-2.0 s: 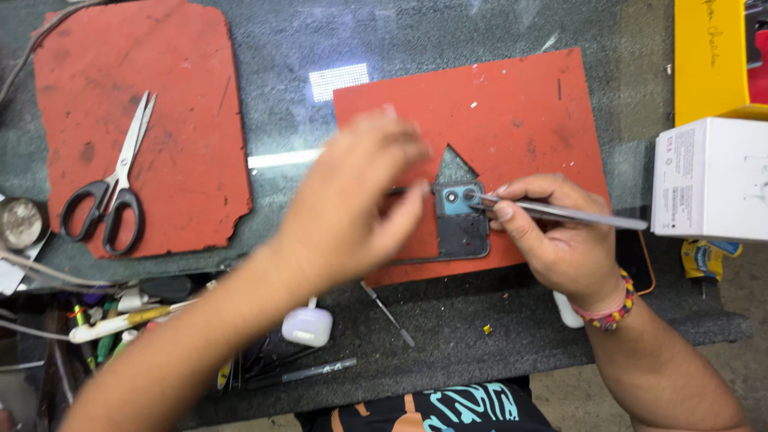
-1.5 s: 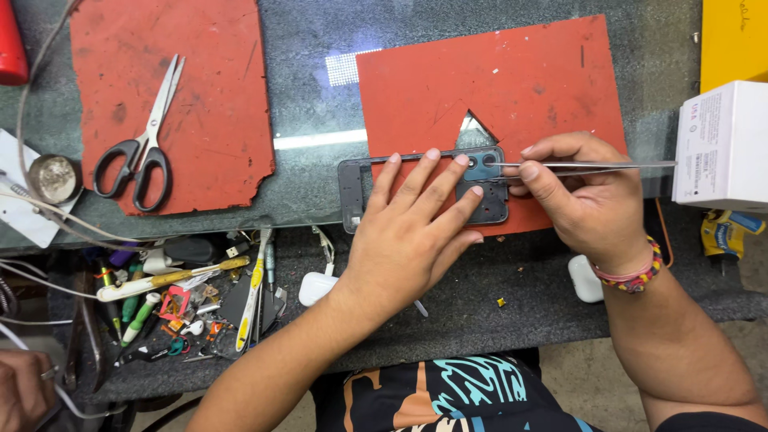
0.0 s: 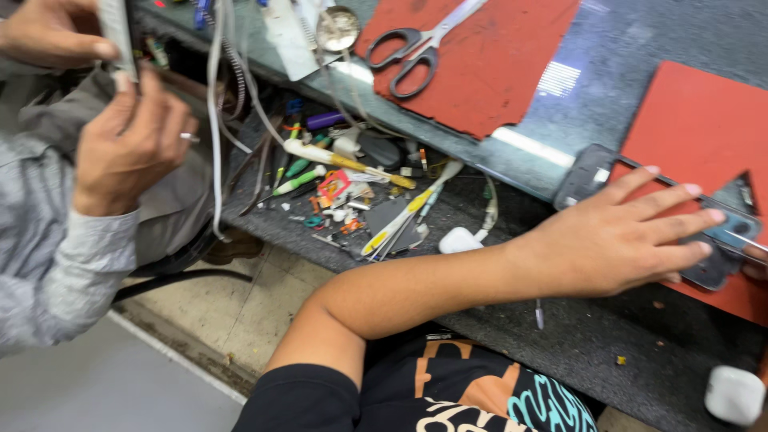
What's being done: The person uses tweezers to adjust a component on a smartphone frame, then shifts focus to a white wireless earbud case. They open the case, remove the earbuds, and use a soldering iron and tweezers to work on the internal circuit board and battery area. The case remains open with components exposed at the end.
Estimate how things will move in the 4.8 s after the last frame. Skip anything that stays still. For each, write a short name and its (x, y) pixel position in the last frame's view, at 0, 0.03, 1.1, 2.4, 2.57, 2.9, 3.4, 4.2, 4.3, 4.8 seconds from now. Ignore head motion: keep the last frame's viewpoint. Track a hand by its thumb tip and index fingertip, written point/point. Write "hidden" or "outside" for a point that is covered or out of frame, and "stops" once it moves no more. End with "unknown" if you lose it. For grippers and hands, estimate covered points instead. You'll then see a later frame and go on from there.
metal tweezers: (751, 247) (760, 250) outside outside outside outside outside outside outside (623, 385)
black smartphone frame: (658, 218) (658, 220) (648, 236) (649, 237) (650, 238) (655, 238) (650, 242) stops
left hand: (668, 273)/(702, 245) (669, 273)/(703, 246) (648, 296)/(685, 271) (644, 298)/(683, 270) (628, 288)/(671, 269) (646, 289)/(689, 261) (631, 291)/(679, 276) (652, 305)/(672, 276) (654, 306)/(678, 275) (539, 412)/(563, 404)
right hand: (742, 256)/(741, 255) (742, 256)/(741, 255) (724, 288)/(747, 278) (735, 287)/(758, 272) outside outside (742, 296)/outside (726, 280)/(749, 278) (738, 282)/(761, 281) (599, 391)/(616, 376)

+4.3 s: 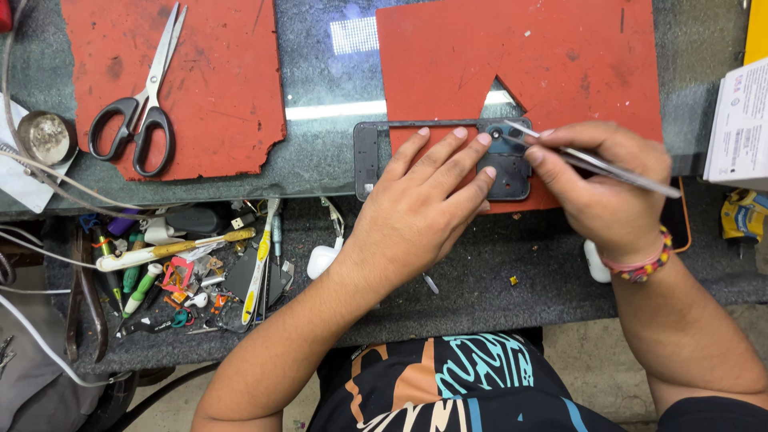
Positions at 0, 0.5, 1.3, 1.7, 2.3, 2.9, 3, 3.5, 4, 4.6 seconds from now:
metal tweezers: (592, 161) (498, 290) (440, 256) stops
white earbud case: (598, 263) (598, 263) (551, 270) (457, 297) (459, 295) (460, 286) (454, 286) (444, 273) (441, 260) (441, 260)
white earbud case: (322, 262) (322, 262) (322, 262) (322, 262) (322, 262) (322, 262) (341, 262) (387, 276) (415, 298) (409, 283)
white charging cable: (335, 218) (335, 218) (335, 218) (335, 218) (335, 218) (335, 218) (335, 218) (310, 218) (257, 261) (260, 259)
white earbud: hidden hidden hidden hidden hidden hidden hidden hidden (426, 313) (422, 296)
white earbud: hidden hidden hidden hidden hidden hidden hidden hidden (406, 298) (402, 283)
left hand: (484, 209)/(488, 171) (447, 353)/(462, 334) (454, 336)/(452, 304) (448, 313)/(450, 274) (451, 311)/(451, 267) (384, 303)/(397, 272) (343, 294)/(359, 266) (388, 307)/(377, 262) (406, 329)/(399, 278) (404, 314)/(394, 260)
right hand: (535, 152)/(549, 142) (502, 295)/(509, 275) (529, 290)/(565, 242) (481, 308)/(476, 278) (482, 305)/(479, 282) (454, 311)/(459, 261) (451, 309)/(454, 260) (434, 304)/(443, 260) (444, 296)/(435, 270) (427, 315)/(429, 283)

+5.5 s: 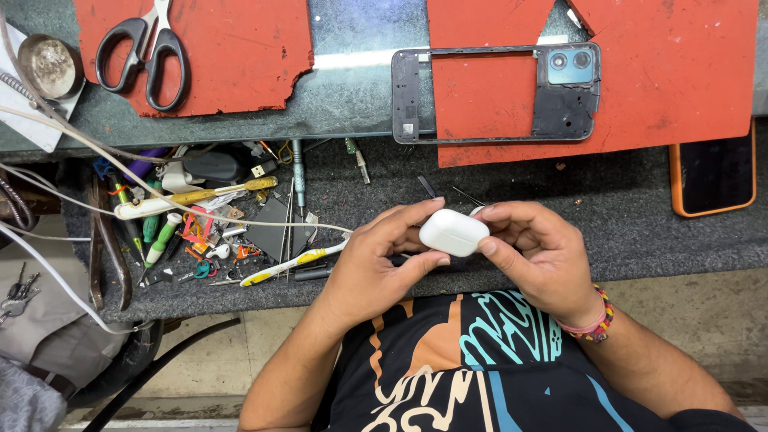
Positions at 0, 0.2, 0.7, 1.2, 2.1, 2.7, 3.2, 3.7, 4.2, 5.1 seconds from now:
white earbud case: (479, 212) (479, 212) (479, 212) (479, 212) (479, 212) (479, 212) (479, 212) hidden hidden (588, 179)
white earbud case: (454, 233) (458, 228) (459, 229) (461, 228) (460, 229) (464, 226) (484, 209) (471, 229) (467, 228) (437, 219)
white charging cable: (300, 224) (300, 223) (307, 222) (308, 217) (313, 210) (316, 215) (319, 209) (322, 172) stops
left hand: (442, 259)/(442, 201) (445, 255)/(439, 194) (450, 257)/(443, 194) (451, 256)/(448, 198) (455, 259)/(450, 199) (457, 256)/(447, 197) (446, 247)/(438, 227) (448, 246)/(452, 216) (447, 244)/(446, 215) (431, 231)/(426, 200)
right hand: (489, 244)/(486, 217) (491, 240)/(485, 212) (484, 242)/(478, 216) (483, 243)/(480, 214) (493, 232)/(484, 209) (481, 245)/(482, 210) (497, 225)/(500, 193) (507, 223)/(493, 203) (495, 240)/(492, 216) (560, 197)/(587, 175)

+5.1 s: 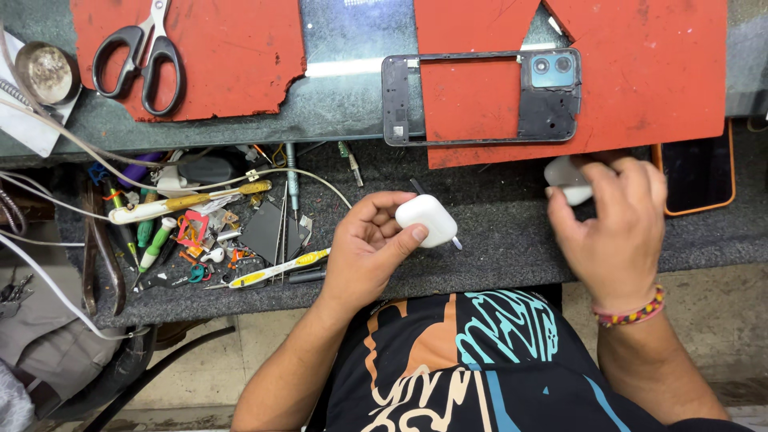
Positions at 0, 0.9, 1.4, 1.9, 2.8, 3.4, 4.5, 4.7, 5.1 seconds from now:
black smartphone frame: (481, 97) (481, 97) (481, 97) (481, 97) (481, 97) outside outside stops
white earbud case: (426, 221) (443, 220) (448, 216) (450, 222) (452, 223) (440, 107) (436, 204) stops
flat metal pry tool: (437, 216) (437, 216) (437, 216) (437, 216) (472, 222) (497, 226) (525, 221) (526, 224) (506, 227)
white earbud: hidden (461, 227) (508, 218) hidden hidden hidden hidden hidden hidden
white earbud: hidden (442, 216) (448, 217) (461, 229) hidden hidden hidden hidden hidden
left hand: (420, 232)/(415, 202) (436, 240)/(430, 210) (442, 241)/(434, 210) (447, 247)/(440, 219) (469, 224)/(473, 168) (450, 121)/(467, 68) (388, 163)/(476, 200) (394, 168)/(476, 204) (409, 169)/(472, 199)
right hand: (546, 198)/(571, 175) (468, 243)/(469, 214) (517, 225)/(505, 206) (466, 240)/(467, 221) (450, 249)/(446, 226) (473, 241)/(473, 227) (490, 235)/(511, 230) (487, 237)/(509, 233) (475, 243)/(492, 234)

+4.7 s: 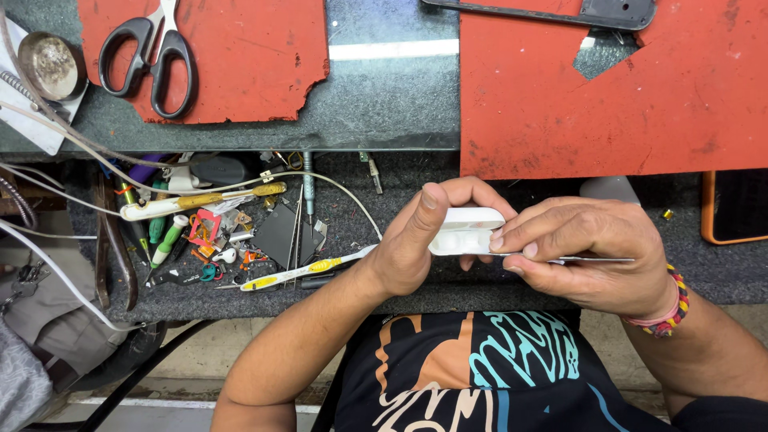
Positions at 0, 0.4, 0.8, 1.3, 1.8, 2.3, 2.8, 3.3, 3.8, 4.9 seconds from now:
white earbud case: (466, 232) (467, 230) (466, 223) (465, 226) (463, 223) (456, 208) (472, 222) stops
flat metal pry tool: (564, 258) (537, 263) (602, 239) (697, 263) (698, 261) (758, 202) (679, 231) (640, 264) (583, 284) (523, 307)
left hand: (423, 194)/(508, 228) (439, 194)/(502, 221) (441, 195)/(505, 201) (449, 187)/(503, 204) (447, 184)/(500, 202) (438, 167)/(489, 185) (466, 180)/(504, 206) (458, 179)/(501, 204) (446, 193)/(503, 209) (435, 175)/(503, 206)
right hand: (517, 265)/(543, 265) (503, 269)/(523, 263) (601, 227)/(573, 218) (665, 231)/(630, 183) (611, 212)/(550, 200) (681, 156)/(601, 145) (560, 203)/(573, 192) (543, 229)/(558, 219) (516, 253)/(530, 248) (502, 272)/(513, 275)

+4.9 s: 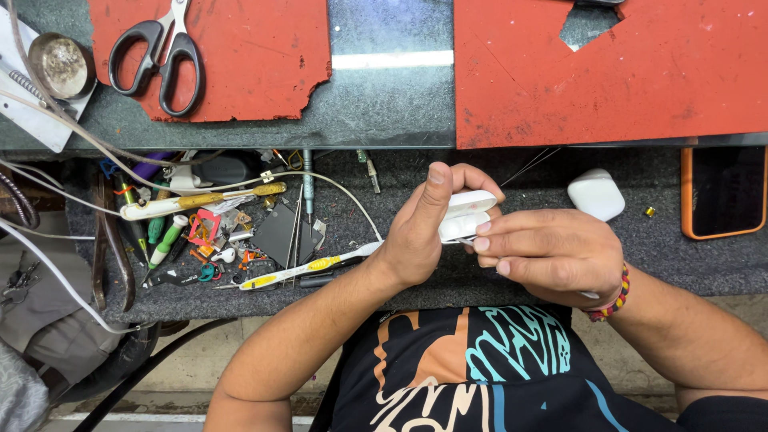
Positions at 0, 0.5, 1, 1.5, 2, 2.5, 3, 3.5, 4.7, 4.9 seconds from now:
white earbud case: (466, 216) (480, 232) (462, 233) (463, 274) (463, 279) (462, 281) (459, 266) (461, 266) (465, 284) (471, 281)
flat metal pry tool: (516, 262) (593, 230) (563, 261) (545, 274) (544, 279) (537, 277) (525, 295) (515, 301) (532, 267) (552, 270)
left hand: (430, 170)/(495, 202) (446, 217)/(512, 222) (440, 273)/(474, 172) (472, 373)/(492, 240) (475, 373)/(490, 246) (475, 365)/(493, 241) (462, 344)/(481, 220) (471, 341)/(484, 222) (471, 360)/(495, 228) (472, 361)/(507, 218)
right hand: (495, 264)/(505, 265) (541, 248)/(560, 233) (515, 276)/(534, 269) (512, 289)/(521, 282) (513, 299)/(520, 292) (509, 298)/(515, 289) (494, 299)/(494, 291) (492, 304)/(498, 297) (493, 288)/(512, 282) (509, 288)/(524, 278)

